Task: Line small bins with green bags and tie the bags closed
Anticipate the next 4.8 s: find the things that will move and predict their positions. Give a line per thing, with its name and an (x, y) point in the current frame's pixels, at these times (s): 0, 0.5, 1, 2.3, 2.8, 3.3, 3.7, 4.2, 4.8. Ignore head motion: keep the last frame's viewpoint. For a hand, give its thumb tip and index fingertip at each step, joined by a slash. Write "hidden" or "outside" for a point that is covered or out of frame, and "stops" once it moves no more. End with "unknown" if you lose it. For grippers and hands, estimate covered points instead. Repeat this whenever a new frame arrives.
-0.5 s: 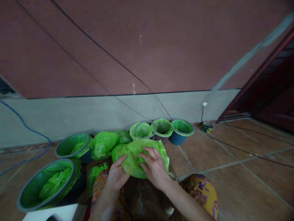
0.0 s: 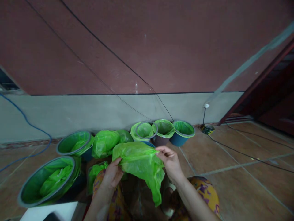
green plastic bag: (140, 163) (146, 158) (147, 174) (151, 157) (159, 167) (163, 160) (142, 161) (132, 162) (156, 154)
left hand: (123, 159)/(124, 155) (136, 157)/(132, 146) (139, 149)/(138, 149) (119, 162)/(121, 159) (119, 178)/(128, 161) (124, 163)/(124, 162) (102, 149)/(101, 147) (135, 150)/(135, 144) (138, 156)/(144, 153)
right hand: (156, 153)/(157, 151) (153, 150)/(151, 151) (160, 145)/(158, 146) (193, 125)/(193, 127) (201, 129)/(200, 131) (203, 125)/(203, 128) (184, 128)/(182, 129) (136, 155)/(135, 144) (175, 134)/(174, 134)

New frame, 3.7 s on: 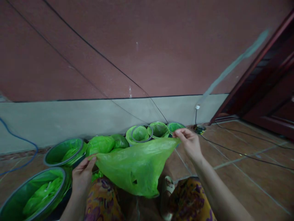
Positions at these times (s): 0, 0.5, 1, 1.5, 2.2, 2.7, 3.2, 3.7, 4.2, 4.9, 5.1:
green plastic bag: (138, 166) (128, 169) (152, 158) (161, 158) (145, 172) (147, 170) (153, 163) (154, 166) (158, 169) (158, 168) (157, 167)
left hand: (96, 157)/(95, 154) (130, 155)/(130, 149) (134, 161)/(140, 158) (125, 164)/(127, 163) (134, 157)/(133, 166) (138, 161)/(138, 167) (124, 168)/(124, 170) (117, 165)/(116, 167) unknown
right hand: (178, 130)/(176, 132) (132, 161)/(130, 149) (169, 137)/(168, 137) (196, 127)/(197, 126) (160, 147)/(158, 140) (157, 140)/(154, 143) (197, 128)/(194, 129) (199, 132)/(197, 133) (198, 135)/(197, 136) (204, 133)/(202, 136) (207, 132)/(205, 137)

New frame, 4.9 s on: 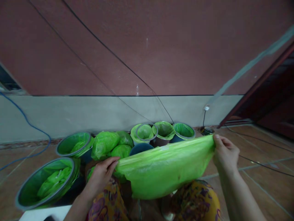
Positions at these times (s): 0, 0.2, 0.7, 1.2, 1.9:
green plastic bag: (163, 167) (162, 166) (154, 164) (154, 169) (149, 172)
left hand: (119, 164)/(121, 160) (115, 165)/(118, 161) (105, 143)/(104, 143) (120, 141)/(119, 140) (139, 158)/(138, 162)
right hand: (214, 135)/(212, 139) (218, 135)/(215, 139) (211, 139)/(206, 143) (193, 139)/(194, 138) (183, 129)/(180, 133)

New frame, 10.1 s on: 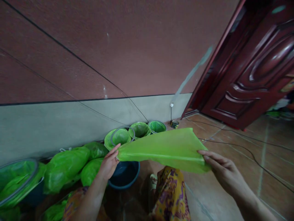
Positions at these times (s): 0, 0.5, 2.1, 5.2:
green plastic bag: (165, 150) (154, 151) (139, 176) (126, 167)
left hand: (119, 151)/(120, 144) (117, 163)/(121, 153) (95, 190)/(101, 175) (128, 170)/(127, 165)
right hand: (203, 158)/(198, 152) (189, 158)/(182, 152) (177, 165)/(170, 161) (127, 165)/(127, 163)

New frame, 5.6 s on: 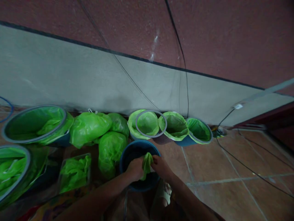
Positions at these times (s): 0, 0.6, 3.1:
green plastic bag: (147, 165) (137, 182) (143, 172)
left hand: (145, 169)/(147, 165) (138, 157)/(142, 156) (129, 155)/(138, 143)
right hand: (153, 166)/(150, 165) (139, 184)/(138, 168) (155, 157)/(153, 160)

